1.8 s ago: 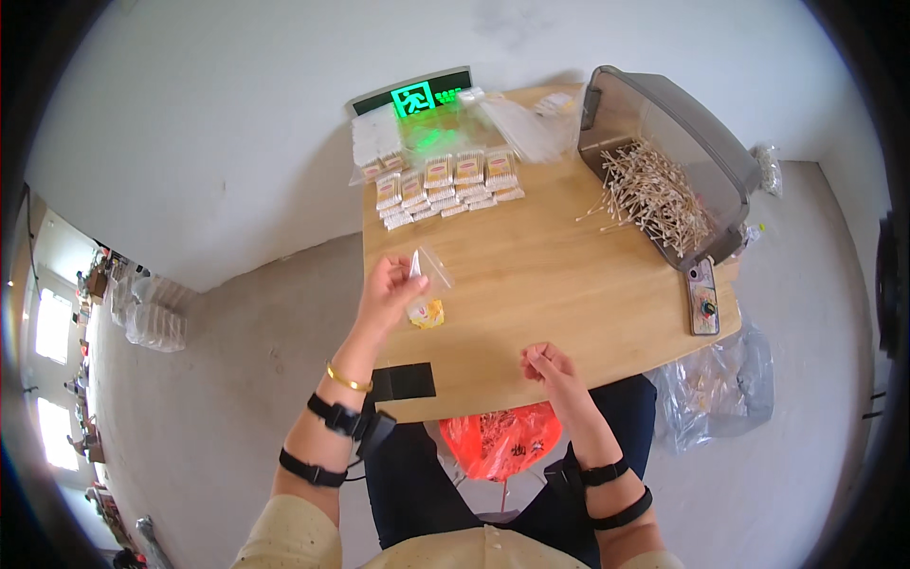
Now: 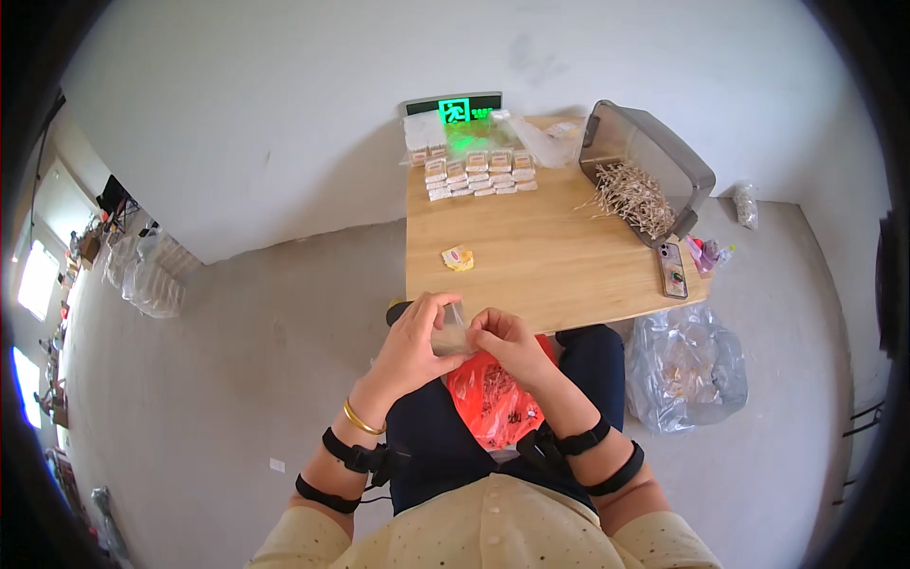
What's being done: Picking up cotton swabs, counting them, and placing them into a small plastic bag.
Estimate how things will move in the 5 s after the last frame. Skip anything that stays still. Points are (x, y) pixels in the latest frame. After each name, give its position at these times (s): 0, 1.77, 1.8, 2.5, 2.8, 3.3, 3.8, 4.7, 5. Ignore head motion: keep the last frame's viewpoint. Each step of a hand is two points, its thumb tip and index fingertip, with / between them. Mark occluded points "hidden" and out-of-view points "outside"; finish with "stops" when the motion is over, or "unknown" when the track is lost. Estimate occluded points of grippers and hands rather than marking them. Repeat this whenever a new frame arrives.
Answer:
small clear plastic bag: (451, 329) (417, 314) (418, 313) (399, 316) stops
small bunch of cotton swabs: hidden hidden hidden hidden hidden (595, 219) (547, 262) (534, 274) (550, 275)
left hand: (465, 356)/(459, 298) (421, 336)/(425, 297) (423, 335)/(428, 295) (520, 304)/(513, 271) stops
right hand: (470, 333)/(470, 332) (482, 349)/(478, 356) (482, 350)/(479, 356) (607, 245)/(611, 233) (603, 213)/(592, 192) (598, 207)/(596, 205) (537, 267)/(534, 260) (540, 280)/(536, 269) (559, 278)/(561, 272)

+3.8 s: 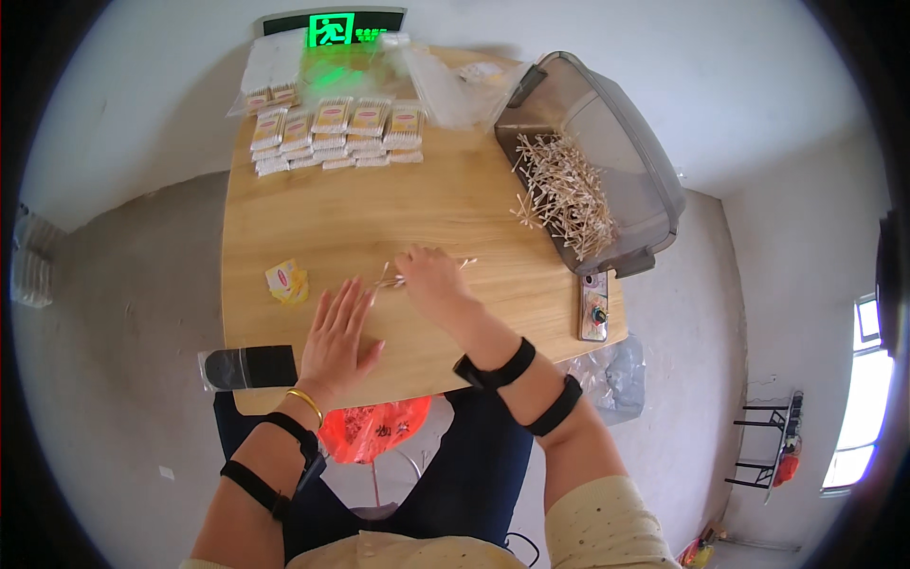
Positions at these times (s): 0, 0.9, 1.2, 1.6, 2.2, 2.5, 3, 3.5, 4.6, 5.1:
small bunch of cotton swabs: (424, 273) (403, 297) (426, 296) (411, 302) (401, 305) (385, 305) (377, 302) (381, 291) (394, 296) (394, 296)
wooden cotton swab: hidden hidden hidden hidden hidden hidden hidden (385, 311) (314, 430) (325, 531)
left hand: (378, 343)/(368, 288) (380, 343)/(375, 290) (380, 342)/(375, 291) (379, 342)/(376, 290) (382, 343)/(374, 285) (379, 340)/(357, 280) (364, 332)/(356, 279) (363, 331)/(357, 282) (300, 452)/(307, 446) (301, 559)/(308, 545)
right hand: (410, 278)/(406, 268) (412, 304)/(407, 288) (439, 300)/(443, 293) (420, 306)/(423, 298) (402, 310)/(405, 294) (394, 322)/(395, 314) (391, 311)/(390, 304) (397, 299)/(396, 294) (331, 445)/(331, 447) (350, 544)/(334, 542)

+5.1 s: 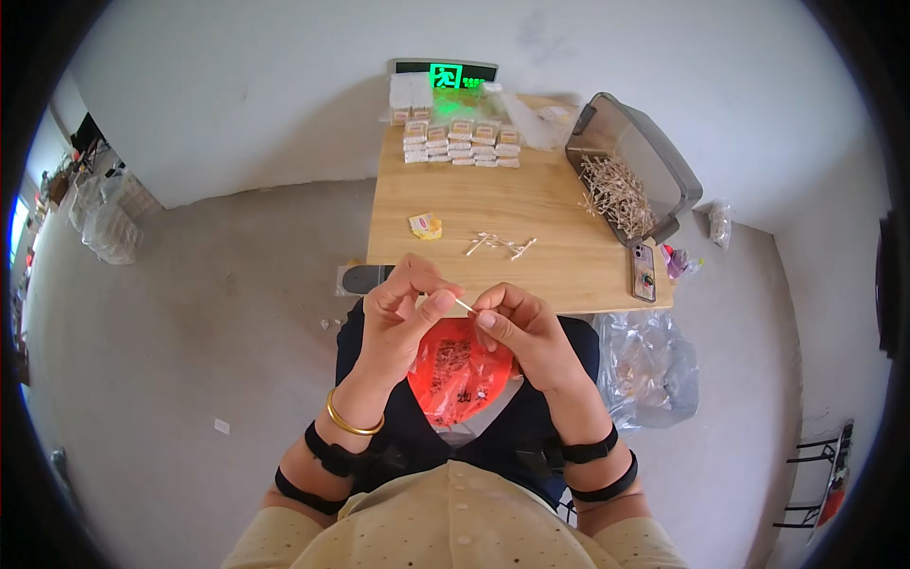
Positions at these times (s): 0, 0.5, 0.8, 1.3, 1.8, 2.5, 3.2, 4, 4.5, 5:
wooden cotton swab: (464, 304) (489, 297) (500, 287) (497, 297) (505, 292) (490, 309) (479, 318) hidden hidden hidden
wooden cotton swab: (476, 245) (476, 245) (476, 245) (476, 245) (476, 245) (476, 245) (476, 245) (476, 245) (463, 251) (482, 279)
left hand: (449, 300)/(456, 295) (415, 266)/(449, 268) (458, 287)/(459, 276) (491, 291)/(481, 293) (497, 285)/(489, 294) (480, 300)/(466, 305) (461, 301)/(462, 316) (469, 278)/(460, 266) (457, 261)/(451, 259) (468, 287)/(467, 279)
right hand: (485, 299)/(468, 315) (509, 302)/(499, 311) (514, 294)/(510, 294) (510, 302)/(509, 301) (528, 302)/(533, 297) (515, 312)/(511, 318) (502, 312)/(485, 337) (520, 292)/(525, 294) (511, 262)/(509, 253) (500, 253)/(502, 249)

